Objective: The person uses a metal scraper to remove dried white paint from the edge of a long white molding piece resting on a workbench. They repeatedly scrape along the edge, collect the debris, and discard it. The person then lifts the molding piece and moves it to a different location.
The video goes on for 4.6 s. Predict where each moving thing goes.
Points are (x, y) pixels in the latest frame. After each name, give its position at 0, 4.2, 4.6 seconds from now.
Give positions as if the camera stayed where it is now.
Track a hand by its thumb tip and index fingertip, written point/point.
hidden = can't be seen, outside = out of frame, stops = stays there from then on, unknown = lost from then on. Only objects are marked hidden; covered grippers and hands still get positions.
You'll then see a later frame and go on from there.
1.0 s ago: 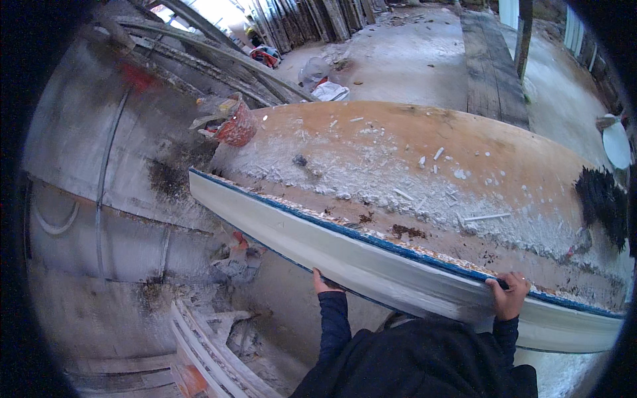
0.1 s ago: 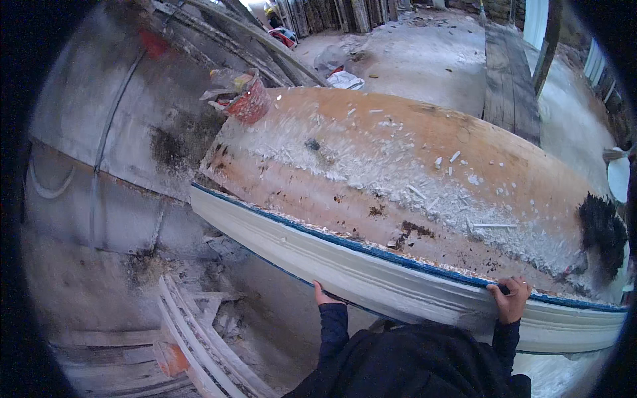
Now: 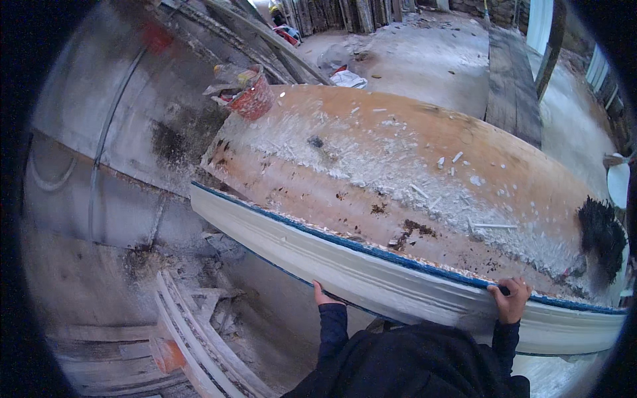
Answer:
long white molding with blue edges: (398, 289) outside (397, 388)
left hand: (311, 280)/(324, 271) (349, 325)/(358, 314) (323, 356)/(334, 347)
right hand: (492, 287)/(501, 286) outside outside

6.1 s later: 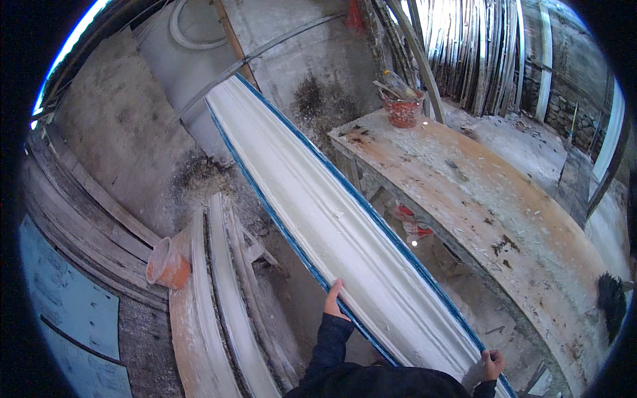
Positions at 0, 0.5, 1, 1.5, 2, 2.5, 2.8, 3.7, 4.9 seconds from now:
long white molding with blue edges: (368, 269) (325, 208) (298, 145) (278, 116) (278, 103) (265, 89) (258, 79) (235, 75) (232, 82)
left hand: (339, 279)/(348, 277) (303, 237)/(308, 232) (279, 169)/(287, 168) (265, 134)/(270, 134) (259, 122)/(260, 120) (242, 109)/(239, 106) (240, 104)/(232, 93) (217, 85)/(218, 87) (215, 92)/(216, 93)
right hand: (487, 351)/(487, 357) (465, 313)/(466, 321) (437, 254)/(436, 253) (407, 212)/(408, 210) (382, 189)/(388, 186) (344, 172)/(348, 172) (341, 166)/(343, 167) (298, 144)/(299, 150) (297, 152)/(298, 154)

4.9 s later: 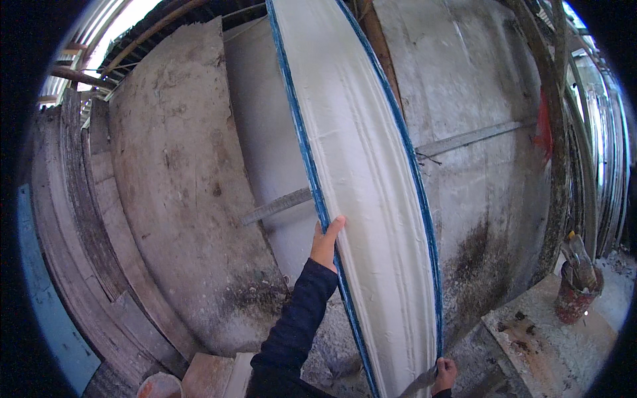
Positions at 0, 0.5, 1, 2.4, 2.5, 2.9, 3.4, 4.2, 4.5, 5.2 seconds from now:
long white molding with blue edges: (373, 199) (362, 201) (370, 198) (346, 193) (349, 193) (329, 194) (322, 191) (332, 200) (321, 203) (307, 198)
left hand: (339, 219)/(337, 214) (339, 220)/(336, 217) (338, 221)/(336, 214) (318, 205)/(321, 202) (319, 205)/(323, 202) (304, 209)/(308, 208) (297, 213)/(302, 209) (295, 218)/(298, 214) (285, 219)/(288, 215) (278, 219)/(283, 217)
right hand: (437, 361)/(437, 361) (437, 363)/(437, 367) (440, 362)/(440, 367) (417, 345)/(414, 353) (419, 343)/(416, 351) (411, 344)/(409, 350) (409, 344)/(409, 353) (413, 353)/(411, 358) (405, 352)/(403, 355) (389, 341)/(393, 349)

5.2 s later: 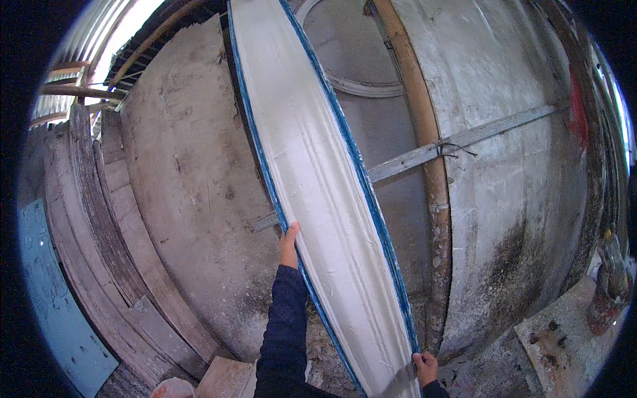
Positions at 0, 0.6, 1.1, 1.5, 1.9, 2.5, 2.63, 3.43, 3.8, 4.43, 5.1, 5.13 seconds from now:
long white molding with blue edges: (326, 199) (323, 205) (327, 228) (339, 248) (344, 261) (366, 304) (359, 312) stops
left hand: (291, 225)/(299, 223) (284, 231)/(295, 227) (296, 260)/(292, 256) (314, 287)/(307, 282) (313, 291)/(301, 284) (315, 299)/(308, 290) (305, 304)/(301, 295) (326, 360)/(318, 339) outside outside outside outside
right hand: (413, 355)/(417, 363) (412, 357)/(416, 364) (411, 356)/(416, 362) (411, 354)/(417, 359) (412, 354)/(418, 358) (428, 354)/(438, 340) (439, 384)/(423, 379) outside outside unknown

